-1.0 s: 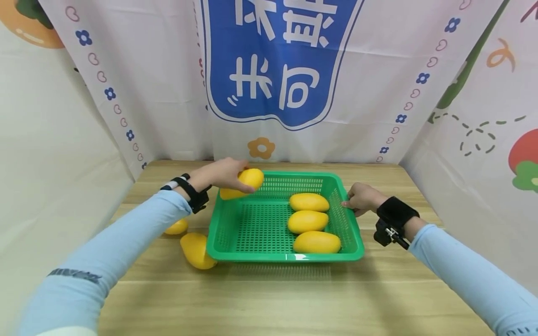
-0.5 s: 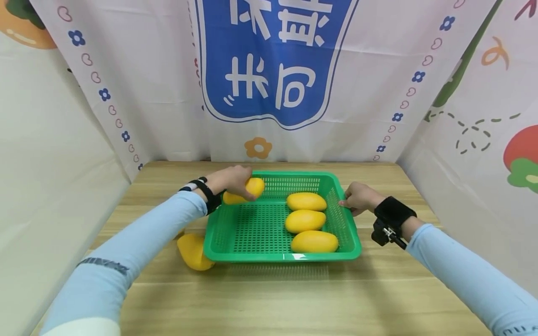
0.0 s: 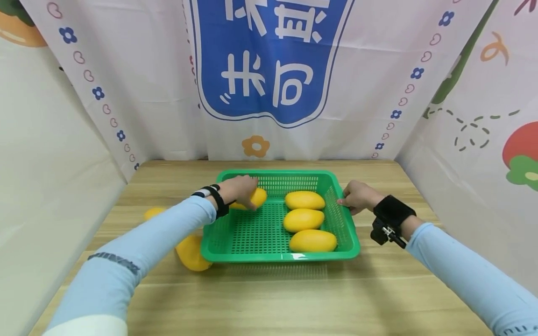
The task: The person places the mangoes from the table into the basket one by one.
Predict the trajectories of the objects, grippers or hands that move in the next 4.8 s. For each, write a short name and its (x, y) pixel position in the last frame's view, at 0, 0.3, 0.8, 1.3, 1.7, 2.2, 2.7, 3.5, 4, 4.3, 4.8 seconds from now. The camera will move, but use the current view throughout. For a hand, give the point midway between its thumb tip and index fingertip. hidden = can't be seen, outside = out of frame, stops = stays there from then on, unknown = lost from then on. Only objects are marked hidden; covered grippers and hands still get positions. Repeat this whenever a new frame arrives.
yellow mango: (160, 218) (160, 218) (160, 218) (160, 218) (160, 218) (160, 218) (160, 218) (161, 223) (159, 226) (157, 228) (156, 232)
left hand: (250, 197) (250, 202) (248, 207) (247, 207) (247, 199) (217, 168) (176, 193) (165, 221) (163, 226) stops

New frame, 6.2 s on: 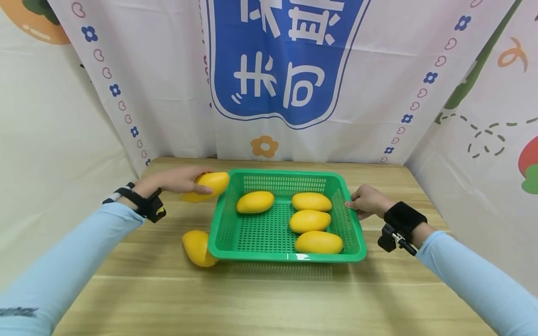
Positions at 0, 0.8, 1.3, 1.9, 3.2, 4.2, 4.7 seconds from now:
yellow mango: (206, 187) (253, 193) (262, 205) (255, 216) (256, 221) stops
left hand: (210, 184) (255, 189) (264, 204) (253, 218) (255, 220) (253, 202) (221, 190)

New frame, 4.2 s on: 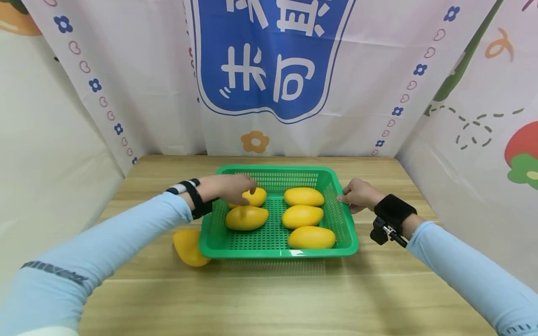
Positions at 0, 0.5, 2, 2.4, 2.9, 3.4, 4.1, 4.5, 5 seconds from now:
yellow mango: (191, 247) (191, 247) (188, 250) (177, 242) (173, 210) (199, 196) (230, 208) (237, 221) (243, 231)
left hand: (245, 199) (211, 188) (186, 252) (176, 243) (174, 211) (198, 195) (230, 205) (237, 221) (241, 232)

